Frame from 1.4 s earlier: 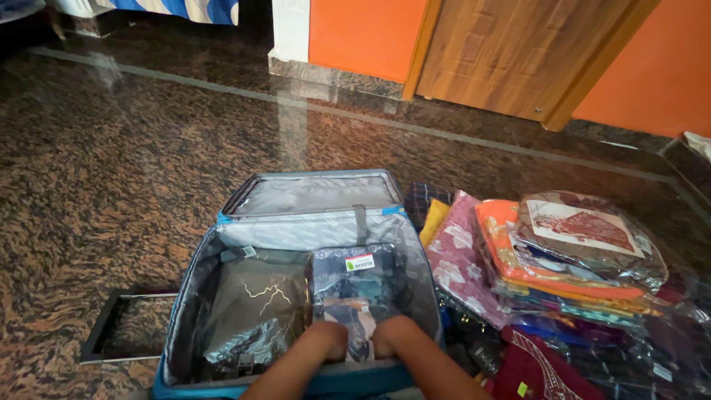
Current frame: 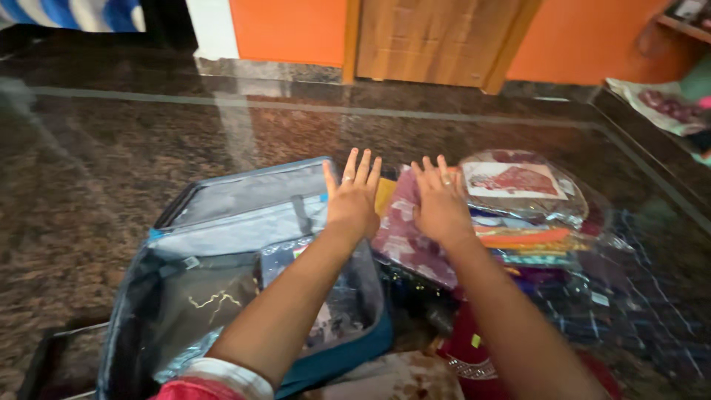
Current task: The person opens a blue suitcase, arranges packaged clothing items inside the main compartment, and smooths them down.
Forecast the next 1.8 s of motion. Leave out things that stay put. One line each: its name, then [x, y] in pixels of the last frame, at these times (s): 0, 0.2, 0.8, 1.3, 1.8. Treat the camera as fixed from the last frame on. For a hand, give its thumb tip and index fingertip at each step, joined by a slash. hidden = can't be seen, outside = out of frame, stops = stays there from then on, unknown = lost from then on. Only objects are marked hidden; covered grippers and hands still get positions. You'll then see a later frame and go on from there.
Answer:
left hand: [374, 210]/[377, 159] [413, 210]/[421, 160] [459, 224]/[465, 175] [486, 197]/[468, 160] [456, 200]/[433, 184]
right hand: [417, 207]/[416, 163] [453, 195]/[458, 158] [510, 217]/[513, 178] [504, 188]/[513, 163] [491, 198]/[499, 178]

